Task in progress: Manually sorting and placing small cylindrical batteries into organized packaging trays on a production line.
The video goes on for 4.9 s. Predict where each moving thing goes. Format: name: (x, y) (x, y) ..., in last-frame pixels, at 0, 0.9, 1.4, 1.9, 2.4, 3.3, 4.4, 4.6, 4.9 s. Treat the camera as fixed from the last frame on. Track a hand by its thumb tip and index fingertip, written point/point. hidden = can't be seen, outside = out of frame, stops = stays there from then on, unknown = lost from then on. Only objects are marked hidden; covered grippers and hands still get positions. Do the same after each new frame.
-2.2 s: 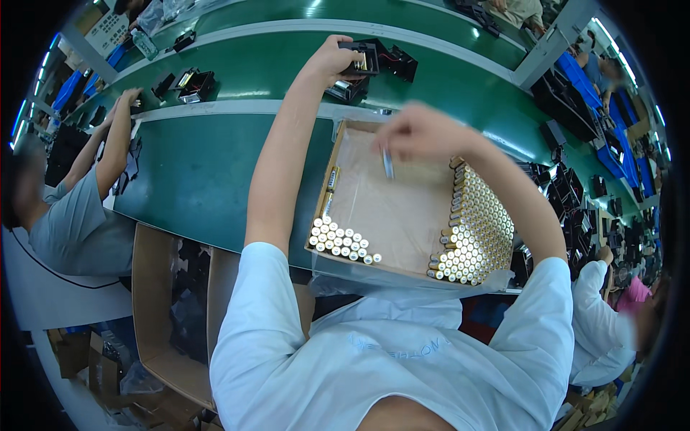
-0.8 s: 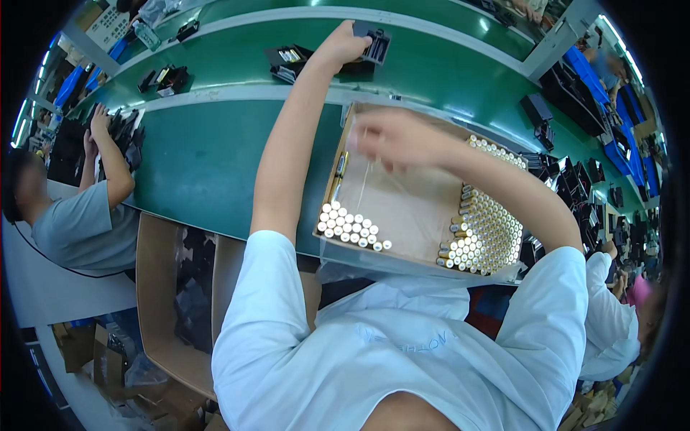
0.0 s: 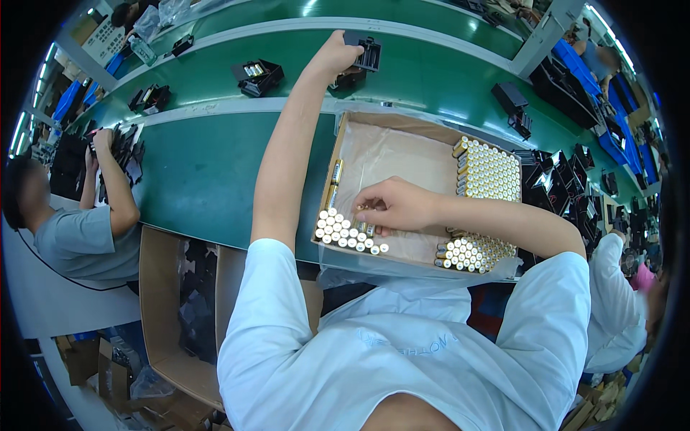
black plastic housing with battery holder: (362, 56) (379, 60) (386, 56) (361, 60) (368, 55) (189, 84) stops
black plastic housing with battery holder: (511, 102) (511, 102) (511, 102) (511, 102) (511, 102) (419, 56) (393, 71) (394, 70) (388, 63)
handful of gold batteries: (365, 223) (394, 29) (407, 34) (407, 35) (404, 46) (260, 68) stops
handful of gold batteries: hidden hidden hidden hidden hidden hidden (331, 214) (334, 216) (347, 212)
left hand: (360, 48)/(356, 40) (373, 44)/(364, 40) (392, 59)/(374, 39) (366, 52)/(352, 39) (369, 54)/(356, 40) (392, 55)/(385, 56) (388, 53)/(386, 60) (389, 51)/(387, 60) (382, 51)/(379, 52)
right hand: (362, 212)/(364, 218) (380, 63)/(390, 60) (390, 33)/(402, 35) (372, 56)/(382, 52) (381, 74)/(383, 71) (414, 58)/(420, 54) (333, 218)/(339, 211) (333, 214)/(336, 208) (341, 204)/(344, 213)

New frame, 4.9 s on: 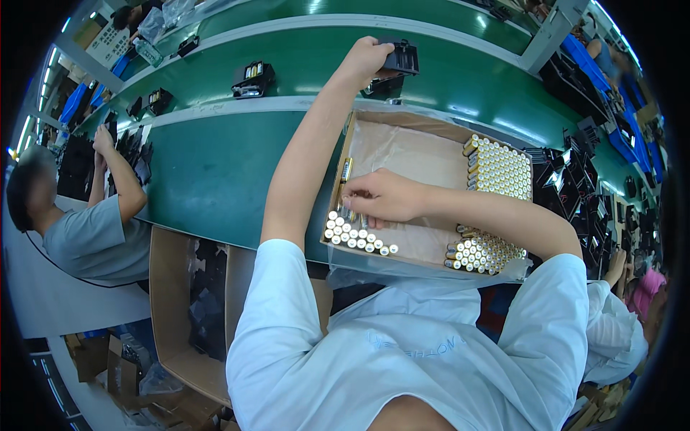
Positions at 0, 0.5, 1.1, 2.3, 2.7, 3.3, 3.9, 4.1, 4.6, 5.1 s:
black plastic housing with battery holder: (397, 60) (408, 60) (402, 64) (326, 65) stops
black plastic housing with battery holder: hidden hidden hidden (552, 123) (552, 123) (552, 123) (528, 108) (533, 105) (457, 46) (421, 47)
handful of gold batteries: (357, 212) (417, 55) (399, 58) (326, 59) stops
handful of gold batteries: hidden hidden hidden (337, 215) (335, 213) (345, 218) (337, 219) (334, 220) (425, 64) (412, 61)
left hand: (390, 47)/(387, 49) (397, 36)/(401, 38) (391, 43)/(378, 40) (353, 50)/(343, 33) (362, 53)/(354, 39) (390, 65)/(391, 54) (481, 89)/(483, 88) (469, 79)/(469, 80) (398, 34)/(404, 39) (381, 39)/(374, 36)
right hand: (351, 204)/(355, 213) (413, 43)/(430, 60) (397, 66)/(406, 59) (344, 208)/(363, 211) (335, 220)/(345, 215) (338, 209)/(340, 211) (323, 207)/(327, 211) (324, 211)/(328, 215) (415, 55)/(418, 70) (395, 51)/(409, 55)

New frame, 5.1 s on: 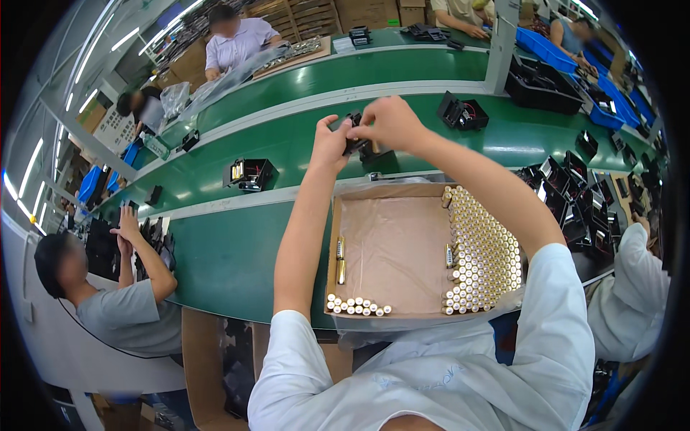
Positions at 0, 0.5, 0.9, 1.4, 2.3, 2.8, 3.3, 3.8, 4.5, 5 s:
black plastic housing with battery holder: (359, 136) (356, 138) (342, 148) (353, 150) (322, 159) (274, 187) stops
black plastic housing with battery holder: (461, 112) (461, 112) (461, 112) (461, 112) (461, 112) (364, 126) (364, 131) (348, 137) (348, 138) (369, 138)
handful of gold batteries: (368, 140) (358, 125) (347, 135) (355, 137) (322, 148) (197, 213) stops
handful of gold batteries: hidden hidden hidden hidden hidden hidden (359, 300) (363, 295) (360, 261) (362, 127)
left hand: (345, 119)/(341, 117) (368, 132)/(351, 113) (360, 136)/(344, 112) (361, 143)/(349, 120) (326, 141)/(313, 127) (348, 138)/(333, 120) (357, 136)/(351, 122) (346, 138)/(337, 128) (338, 123)/(336, 120) (357, 119)/(360, 119)
right hand: (355, 132)/(370, 130) (362, 109)/(370, 109) (374, 139)/(377, 136) (362, 106)/(362, 103) (339, 150)/(339, 142) (365, 122)/(368, 123) (361, 295)/(362, 292) (359, 295)/(363, 296) (352, 248)/(363, 257) (361, 129)/(380, 135)

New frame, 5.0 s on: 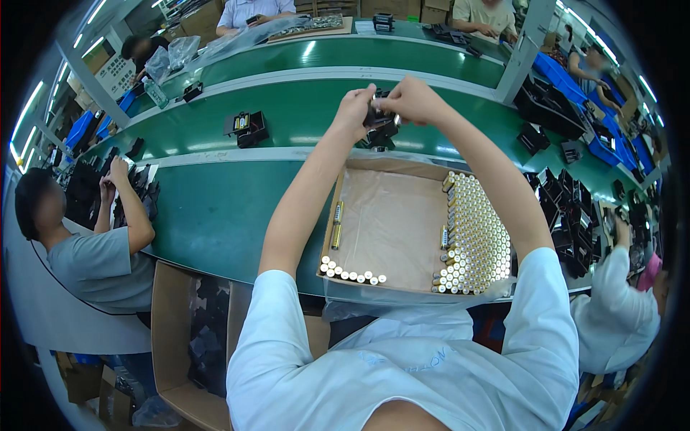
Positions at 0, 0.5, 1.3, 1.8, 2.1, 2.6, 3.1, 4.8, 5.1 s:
black plastic housing with battery holder: (381, 116) (380, 114) (359, 122) (340, 132) (323, 139) (299, 143) (247, 124) stops
handful of gold batteries: (381, 102) (389, 108) (372, 108) (362, 105) hidden hidden hidden hidden hidden
handful of gold batteries: hidden hidden hidden hidden (376, 280) (375, 272) (355, 258) (342, 238) (346, 225)
left hand: (375, 95)/(377, 96) (387, 106)/(372, 91) (364, 102)/(356, 93) (356, 99)/(350, 91) (328, 100)/(318, 92) (323, 96)/(310, 82) (323, 96)/(308, 79) (358, 126)/(358, 107) (363, 118)/(360, 97)
right hand: (379, 103)/(395, 114) (380, 86)/(390, 93) (377, 119)/(379, 121) (367, 126)/(364, 126) (391, 260)/(371, 255) (379, 284)/(364, 276) (366, 280)/(354, 255) (350, 244)/(354, 227) (350, 244)/(352, 228)

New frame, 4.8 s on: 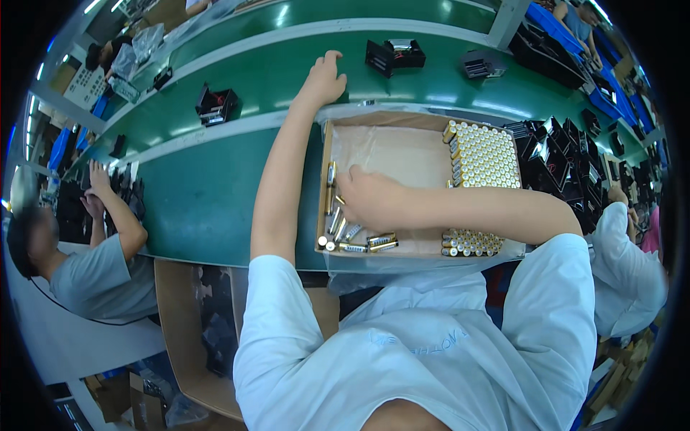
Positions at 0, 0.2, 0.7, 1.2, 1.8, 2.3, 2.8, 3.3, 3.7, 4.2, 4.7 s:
black plastic housing with battery holder: (395, 56) (395, 56) (402, 39) (395, 25) (349, 42) (322, 40) (303, 57) (307, 48) (179, 102) stops
black plastic housing with battery holder: (482, 66) (482, 66) (482, 66) (482, 66) (482, 66) (482, 66) (482, 66) (482, 66) (346, 51) (343, 74) (341, 52)
handful of gold batteries: (342, 201) (346, 186) (360, 110) (375, 30) (361, 34) (332, 39) (319, 48) (277, 77) (244, 104) stops
handful of gold batteries: hidden hidden hidden hidden hidden hidden hidden hidden (346, 222) (346, 226) (360, 156)
left hand: (343, 76)/(340, 56) (348, 67)/(342, 45) (356, 54)/(349, 42) (352, 30)/(358, 34) (339, 40)/(328, 39) (342, 47)/(324, 37) (321, 54)/(310, 42) (317, 53)/(304, 43) (315, 53)/(305, 36) (342, 61)/(341, 57) (337, 42)/(340, 37)
right hand: (351, 207)/(353, 187) (351, 206)/(351, 188) (356, 200)/(356, 192) (366, 40)/(366, 34) (359, 43)/(361, 38) (351, 26)/(349, 25) (334, 53)/(339, 49) (328, 65)/(333, 59) (361, 57)/(363, 50) (357, 225)/(342, 211) (355, 227)/(347, 213)

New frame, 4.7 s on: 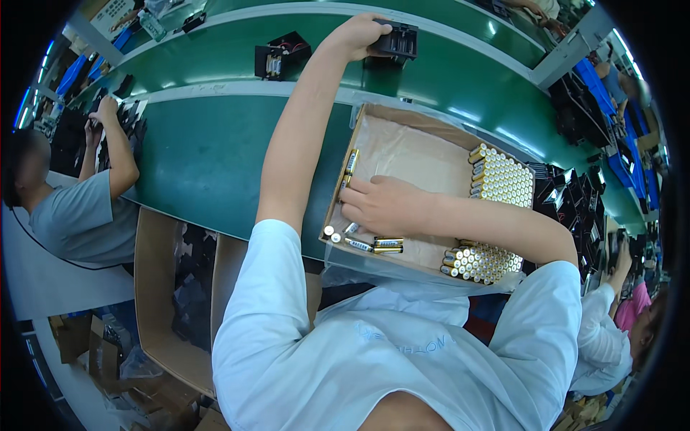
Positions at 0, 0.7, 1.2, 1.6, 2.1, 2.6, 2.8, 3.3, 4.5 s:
black plastic housing with battery holder: (394, 43) (426, 53) (415, 59) (414, 58) (396, 60) (381, 65) (366, 68) stops
black plastic housing with battery holder: hidden (578, 117) (578, 117) (578, 117) (578, 117) (578, 117) (578, 117) (461, 76) (412, 74)
handful of gold batteries: (379, 152) (430, 50) (438, 46) (422, 50) (404, 52) (392, 58) (377, 55) (338, 51) (338, 51)
handful of gold batteries: hidden hidden hidden hidden hidden hidden hidden (345, 175) (376, 208)
left hand: (385, 33)/(389, 29) (420, 22)/(432, 29) (419, 36)/(413, 33) (420, 44)/(408, 32) (409, 55)/(396, 36) (390, 50)/(380, 34) (353, 40)/(345, 26) (428, 67)/(438, 42) (419, 55)/(415, 49)
right hand: (358, 223)/(354, 207) (444, 38)/(430, 29) (433, 50)/(434, 61) (432, 42)/(433, 53) (412, 63)/(419, 59) (413, 67)/(416, 66) (489, 68)/(496, 67) (464, 78)/(465, 74) (380, 207)/(380, 197)

